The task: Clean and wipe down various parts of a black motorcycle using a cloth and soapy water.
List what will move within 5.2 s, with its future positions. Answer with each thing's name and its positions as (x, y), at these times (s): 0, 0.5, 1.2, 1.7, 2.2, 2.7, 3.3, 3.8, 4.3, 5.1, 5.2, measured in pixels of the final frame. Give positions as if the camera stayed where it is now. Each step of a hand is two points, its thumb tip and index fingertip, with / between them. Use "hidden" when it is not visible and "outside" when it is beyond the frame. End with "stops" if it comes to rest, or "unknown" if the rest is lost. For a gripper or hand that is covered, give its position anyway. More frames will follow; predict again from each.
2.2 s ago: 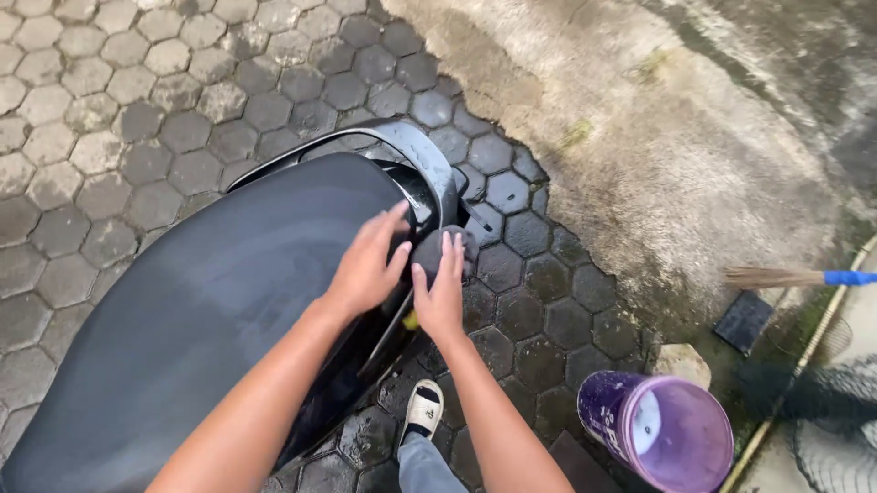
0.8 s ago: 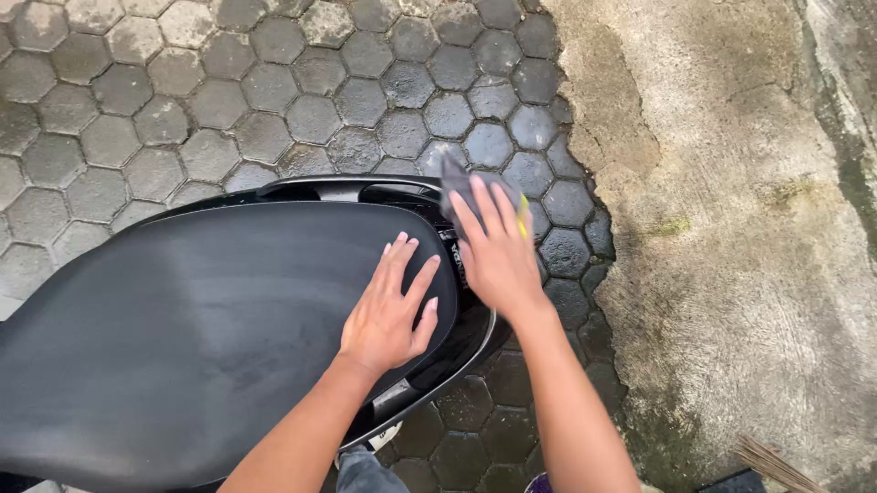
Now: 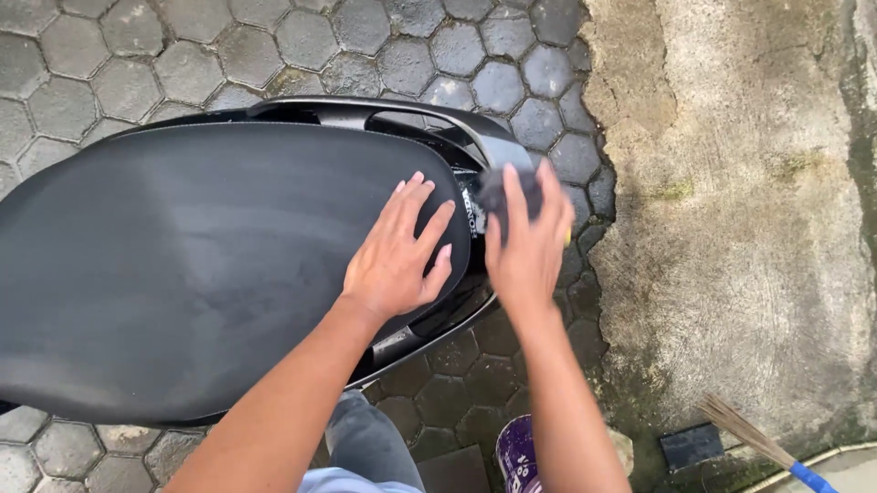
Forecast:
gray and yellow cloth: (513, 199) (479, 338) (445, 364) (397, 399) (252, 468) (286, 433) (235, 444) (244, 459) (284, 435) (319, 489) outside
left hand: (446, 249)/(451, 202) (474, 274)/(487, 235) (452, 293)/(459, 262) (294, 412)/(309, 384) (262, 437)/(264, 413) (250, 434)/(253, 410) (252, 434)/(251, 415) (266, 444)/(270, 432) (119, 477)/(110, 461) outside outside
right hand: (492, 222)/(508, 173) (464, 345)/(474, 322) (398, 361)/(422, 344) (349, 399)/(375, 387) (283, 454)/(302, 439) (263, 439)/(311, 426) (183, 456)/(226, 444) (179, 455)/(223, 447) (222, 421)/(255, 419) (274, 483)/(287, 487) outside

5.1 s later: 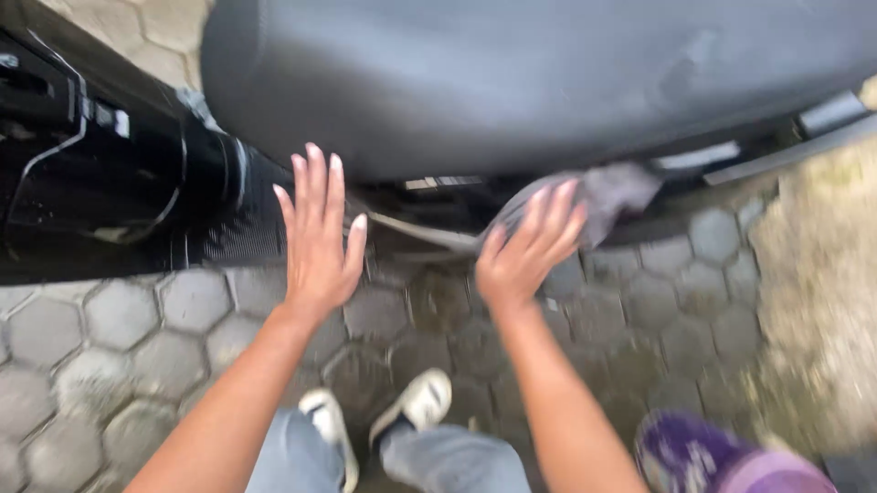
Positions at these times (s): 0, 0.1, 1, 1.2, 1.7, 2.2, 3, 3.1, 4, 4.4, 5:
gray and yellow cloth: (575, 205) (515, 220) (475, 82) (294, 69) outside (387, 137) (204, 142) (220, 154) (420, 130) (319, 188) (286, 181)
left hand: (360, 222)/(329, 158) (346, 227)/(316, 166) (133, 170)/(60, 68) (134, 159)/(81, 75) (56, 106)/(57, 53) (151, 156)/(107, 78) (134, 207)/(123, 165) (157, 206)/(147, 161) (274, 186)/(237, 132) (283, 197)/(261, 154) (229, 213)/(199, 171)
right hand: (504, 221)/(547, 191) (458, 234)/(485, 201) (387, 95)/(420, 18) (273, 111)/(211, 27) (127, 29)/outside (370, 158)/(368, 80) (192, 183)/(175, 152) (230, 198)/(204, 165) (379, 164)/(396, 154) (326, 230)/(312, 203) (263, 193)/(263, 177)

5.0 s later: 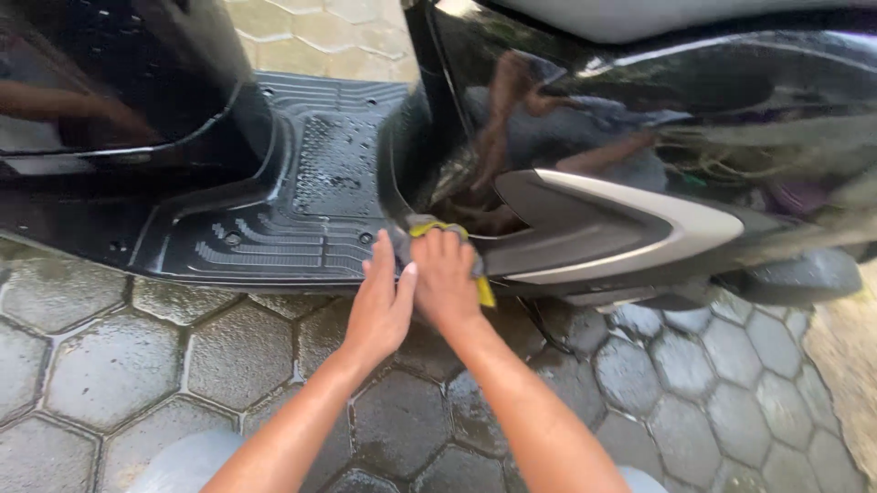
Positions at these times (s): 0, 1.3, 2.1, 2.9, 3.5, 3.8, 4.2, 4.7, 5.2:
gray and yellow cloth: (445, 253) (688, 251) (821, 246) (620, 297) (499, 286) (677, 282) (871, 221) outside outside
left hand: (412, 268)/(380, 234) (679, 225)/(757, 159) (688, 266)/(747, 200) (669, 238)/(740, 185) (669, 237)/(759, 187) (682, 231)/(774, 188) (708, 234)/(780, 185) outside outside
right hand: (420, 261)/(428, 248) (655, 232)/(719, 216) (817, 222)/(867, 230) (651, 291)/(675, 282) (473, 275)/(508, 267) (637, 247)/(691, 265) outside outside outside

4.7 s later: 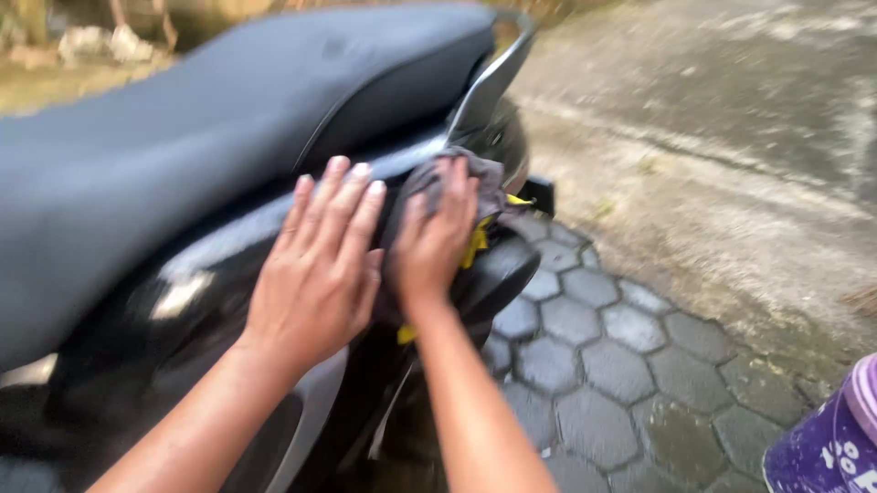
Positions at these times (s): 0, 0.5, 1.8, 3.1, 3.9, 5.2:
gray and yellow cloth: (449, 212) (469, 178) (523, 157) (389, 100) (402, 111) (623, 42)
left hand: (369, 259)/(373, 184) (450, 114)/(441, 47) (485, 139)/(485, 96) (458, 79)/(414, 60) (467, 80)/(428, 80) (635, 28)/(580, 64)
right hand: (424, 207)/(452, 171) (419, 193)/(444, 153) (482, 173)/(489, 148) (406, 116)/(396, 108) (420, 120)/(401, 115) (638, 29)/(606, 34)

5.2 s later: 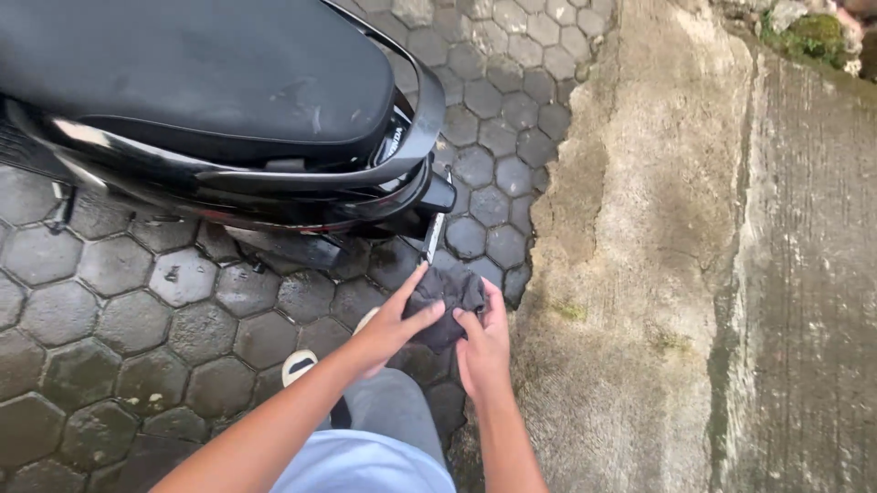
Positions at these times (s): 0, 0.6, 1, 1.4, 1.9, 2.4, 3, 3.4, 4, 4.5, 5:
gray and yellow cloth: (445, 301) (559, 336) (647, 283) (692, 256) (714, 127) (659, 23) outside outside outside (569, 62) (607, 71)
left hand: (440, 309)/(429, 268) (549, 310)/(534, 302) (611, 264)/(598, 253) (698, 217)/(673, 202) (746, 117)/(774, 88) (629, 28)/(624, 12) outside outside outside (575, 46)/(566, 38) (588, 106)/(564, 110)
right hand: (461, 312)/(473, 279) (579, 358)/(586, 309) (706, 289)/(708, 274) (754, 260)/(764, 253) (720, 138)/(704, 117) (676, 10)/(673, 0) outside outside outside outside (611, 55)/(600, 79)

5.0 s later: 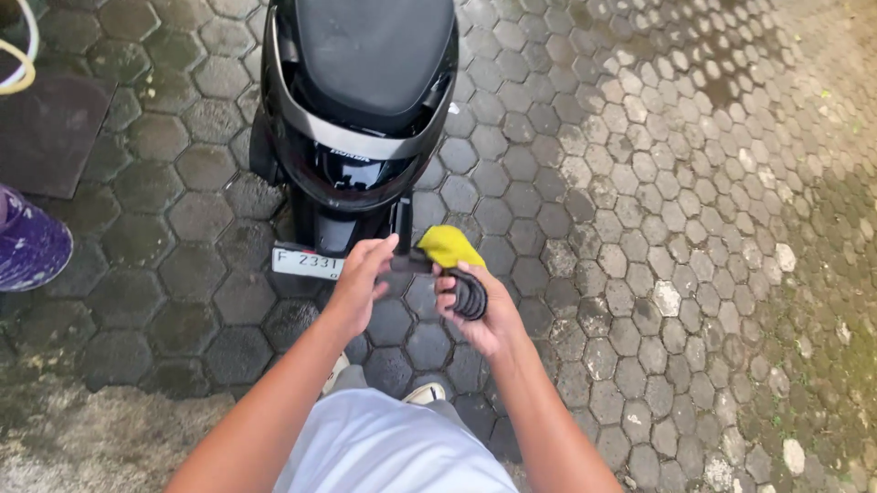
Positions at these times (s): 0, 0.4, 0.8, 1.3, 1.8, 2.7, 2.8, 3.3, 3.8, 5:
gray and yellow cloth: (449, 270) (407, 257) (454, 251) (559, 247) (661, 277) (566, 247) (557, 244) (515, 230) (332, 263) (220, 40)
left hand: (402, 252)/(411, 258) (412, 210)/(417, 220) (470, 238)/(458, 250) (545, 209)/(523, 206) (681, 193)/(655, 235) (576, 216)/(567, 218) (569, 214)/(562, 217) (517, 230)/(482, 199) (336, 277)/(343, 268) (194, 35)/(202, 39)
right hand: (463, 265)/(440, 267) (432, 253)/(400, 266) (438, 285)/(462, 281) (568, 254)/(546, 268) (674, 274)/(658, 283) (574, 263)/(576, 269) (569, 263)/(572, 268) (517, 252)/(532, 236) (371, 266)/(360, 255) (225, 25)/(241, 14)

